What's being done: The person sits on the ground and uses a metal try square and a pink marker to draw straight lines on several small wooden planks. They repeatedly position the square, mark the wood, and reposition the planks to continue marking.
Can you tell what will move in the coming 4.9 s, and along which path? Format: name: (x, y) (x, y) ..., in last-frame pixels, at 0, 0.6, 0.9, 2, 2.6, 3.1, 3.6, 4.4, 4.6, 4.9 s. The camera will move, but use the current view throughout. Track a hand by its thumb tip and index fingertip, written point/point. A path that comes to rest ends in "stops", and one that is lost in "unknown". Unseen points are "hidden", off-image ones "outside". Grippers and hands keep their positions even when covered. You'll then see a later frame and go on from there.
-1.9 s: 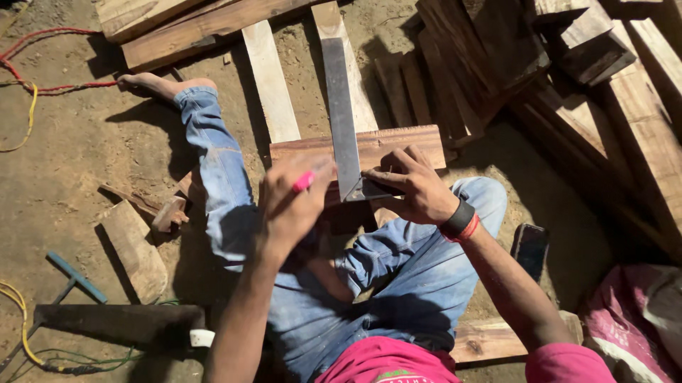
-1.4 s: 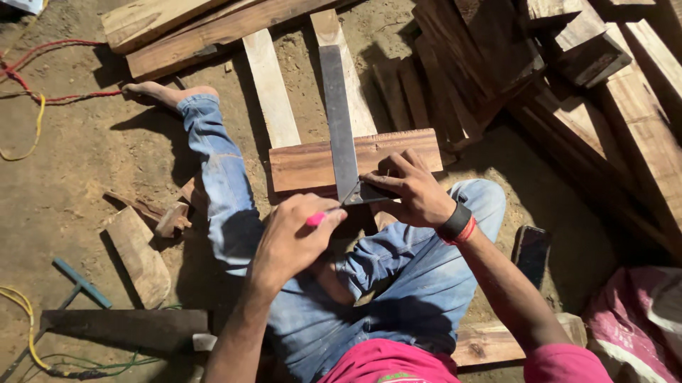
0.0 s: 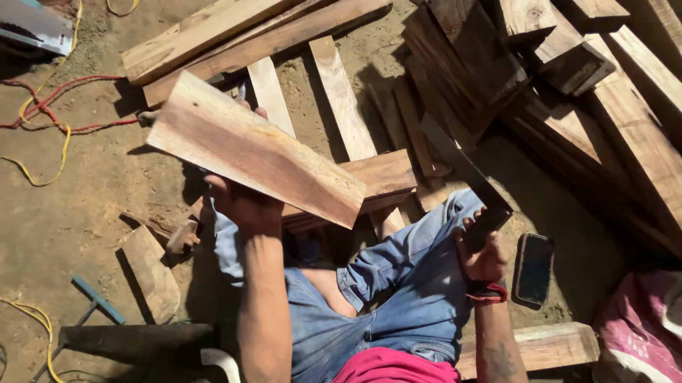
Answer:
metal try square: (471, 179) (464, 182) (461, 181) (318, 165) (317, 165) (316, 165) (316, 165) (315, 164) (315, 166) (354, 161)
pink marker: hidden hidden (366, 8) (252, 325) (262, 315) (266, 296) (290, 180) (297, 216) (293, 256) (349, 256)
short two-tone wooden plank: (256, 149) (253, 139) (311, 116) (464, 57) stops
left hand: (208, 183)/(221, 113) (255, 116)/(251, 55) outside (264, 299)/(249, 286) (276, 291)/(259, 277) (267, 278)/(268, 251) (301, 166)/(301, 164) (310, 207)/(309, 209) (310, 240)/(308, 231) (370, 257)/(359, 222)
right hand: (497, 235)/(485, 210) (492, 234)/(478, 211) (487, 236)/(474, 214) (352, 226)/(342, 201) (358, 222)/(344, 198) (354, 223)/(339, 199) (353, 225)/(338, 200) (354, 227)/(337, 201) (355, 227)/(340, 201) (372, 247)/(366, 213)

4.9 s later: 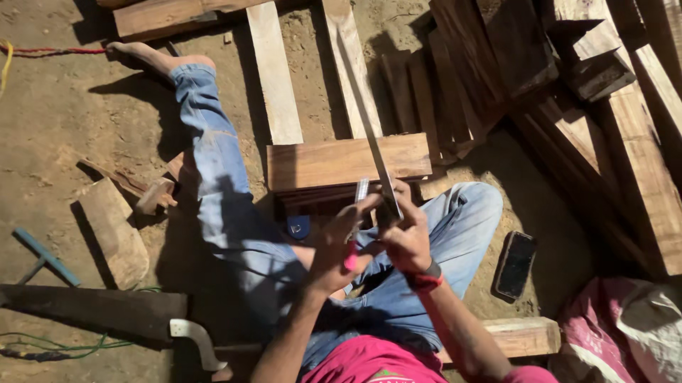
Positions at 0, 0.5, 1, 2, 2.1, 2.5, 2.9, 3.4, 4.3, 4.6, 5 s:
metal try square: (371, 138) (391, 189) (356, 129) (358, 136) (357, 136) (358, 135) (358, 135) (358, 134) (360, 135) (226, 150) (141, 186)
pink marker: (354, 239) (383, 245) (432, 225) (430, 225) (430, 224) (431, 224) (456, 222) (403, 158) (435, 200) (328, 165) (252, 147)
left hand: (376, 243)/(369, 205) (383, 306)/(389, 266) (339, 213)/(346, 182) (340, 214)/(346, 183) (340, 214)/(346, 183) (342, 214)/(348, 183) (341, 213)/(348, 182) (340, 211)/(348, 182) (342, 212)/(347, 181) (282, 211)/(248, 194) (237, 225)/(192, 219)
right hand: (380, 233)/(375, 196) (385, 228)/(384, 216) (412, 227)/(402, 223) (410, 227)/(401, 223) (410, 227)/(401, 223) (411, 227)/(402, 223) (427, 217)/(424, 207) (385, 153)/(387, 136) (410, 200)/(409, 188) (348, 194)/(340, 156) (285, 169)/(263, 113)

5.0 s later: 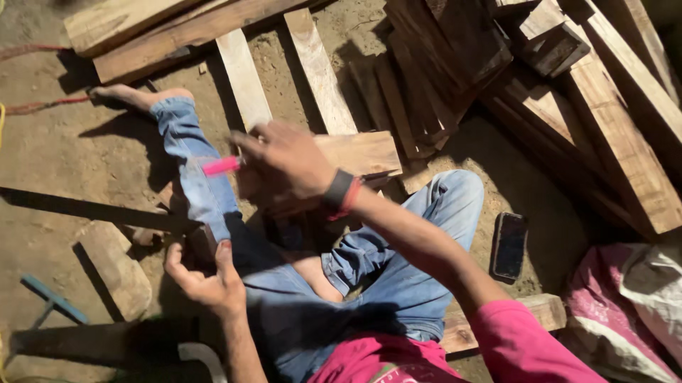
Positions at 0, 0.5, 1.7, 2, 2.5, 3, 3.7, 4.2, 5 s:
metal try square: (128, 216) (217, 148) (337, 137) (336, 136) (336, 135) (336, 136) (337, 136) (313, 176) (353, 122)
pink marker: (227, 165) (395, 138) (454, 166) (468, 138) (382, 157) (382, 156) (397, 189) (357, 186) (204, 258)
left hand: (225, 242)/(181, 242) (275, 229)/(250, 206) (329, 213)/(332, 183) (329, 213)/(332, 182) (327, 208)/(330, 181) (325, 208)/(330, 181) (329, 211)/(331, 181) (352, 236)/(332, 208) (205, 262)/(221, 251)
right hand: (263, 182)/(232, 132) (391, 174)/(383, 124) (443, 169)/(430, 155) (434, 148)/(424, 135) (364, 156)/(360, 140) (366, 158)/(359, 144) (380, 194)/(374, 181) (355, 241)/(362, 192) (354, 219)/(362, 180)

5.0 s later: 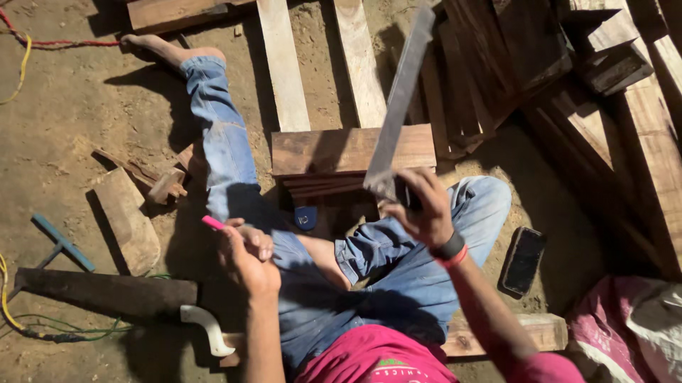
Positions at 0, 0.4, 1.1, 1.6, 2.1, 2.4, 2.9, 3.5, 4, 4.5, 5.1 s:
metal try square: (396, 112) (341, 118) (340, 122) (340, 121) (340, 122) (340, 122) (340, 122) (340, 122) (340, 122) (506, 150) (505, 170)
pink marker: (222, 227) (216, 239) (227, 234) (299, 139) (299, 146) (306, 142) (313, 181) (308, 173) (305, 207) (298, 157) (301, 211)
left hand: (222, 231)/(239, 222) (221, 242)/(230, 234) (242, 231)/(248, 226) (312, 129)/(308, 120) (314, 134)/(311, 127) (319, 131)/(319, 122) (322, 165)/(325, 161) (324, 163)/(321, 155) (321, 193)/(321, 181) (312, 183)/(309, 127) (337, 213)/(327, 186)
right hand: (379, 212)/(395, 173) (363, 195)/(361, 166) (368, 195)/(359, 164) (370, 195)/(357, 164) (367, 195)/(358, 166) (368, 195)/(358, 166) (367, 196)/(357, 167) (367, 196)/(356, 166) (368, 195)/(357, 166) (477, 212)/(486, 188) (486, 238)/(489, 212)

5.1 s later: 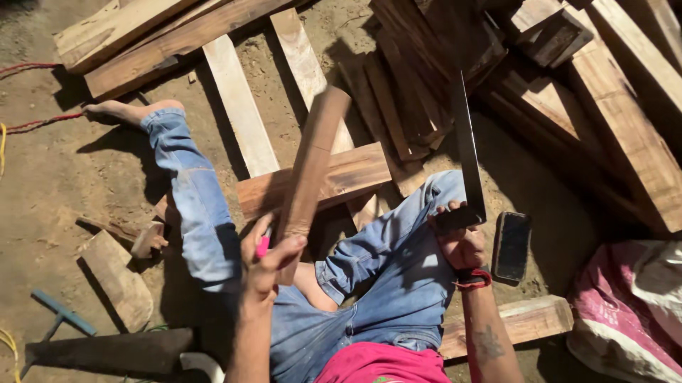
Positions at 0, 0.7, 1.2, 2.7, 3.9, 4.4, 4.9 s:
metal try square: (469, 160) (460, 160) (449, 160) (287, 161) stops
pink marker: (263, 245) (243, 262) (394, 12) (223, 269) (236, 228) (271, 229) (269, 213)
short brown wooden plank: (311, 176) (259, 189) (441, 44) (450, 47) stops
left hand: (298, 241)/(288, 213) (281, 240)/(300, 225) (419, 40)/(413, 43) (228, 243)/(220, 233) (240, 202)/(240, 185) (283, 209)/(283, 213) (280, 195)/(279, 203)
right hand: (464, 231)/(463, 204) (459, 228)/(458, 201) (455, 233)/(447, 205) (327, 220)/(312, 197) (327, 223)/(310, 199) stops

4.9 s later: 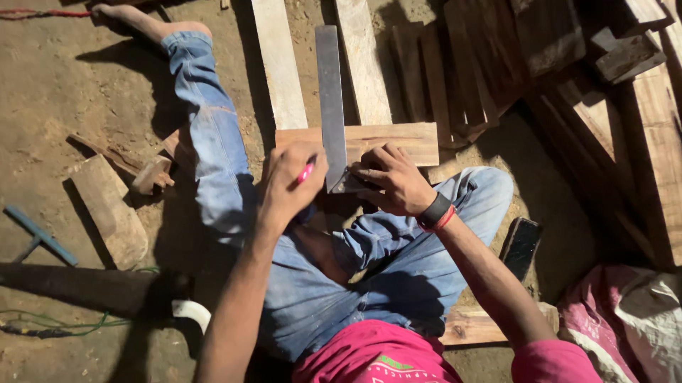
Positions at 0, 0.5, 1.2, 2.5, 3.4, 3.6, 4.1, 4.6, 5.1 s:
metal try square: (334, 121) (390, 146) (349, 128) (368, 123) stops
pink marker: (306, 172) (357, 248) (423, 196) (421, 197) (411, 152) (423, 157) (417, 187) (411, 150) (410, 142)
left hand: (322, 156)/(317, 164) (374, 249)/(365, 218) (350, 217)/(346, 184) (343, 199)/(353, 172) (343, 195)/(352, 170) (342, 196)/(354, 169) (345, 198)/(357, 169) (339, 195)/(352, 171) (339, 193)/(351, 170)
right hand: (361, 195)/(349, 171) (371, 250)/(374, 216) (401, 206)/(391, 201) (399, 210)/(389, 205) (389, 145)/(389, 130) (399, 146)/(400, 131) (401, 180)/(396, 165) (391, 153)/(387, 141) (394, 138)/(395, 122)

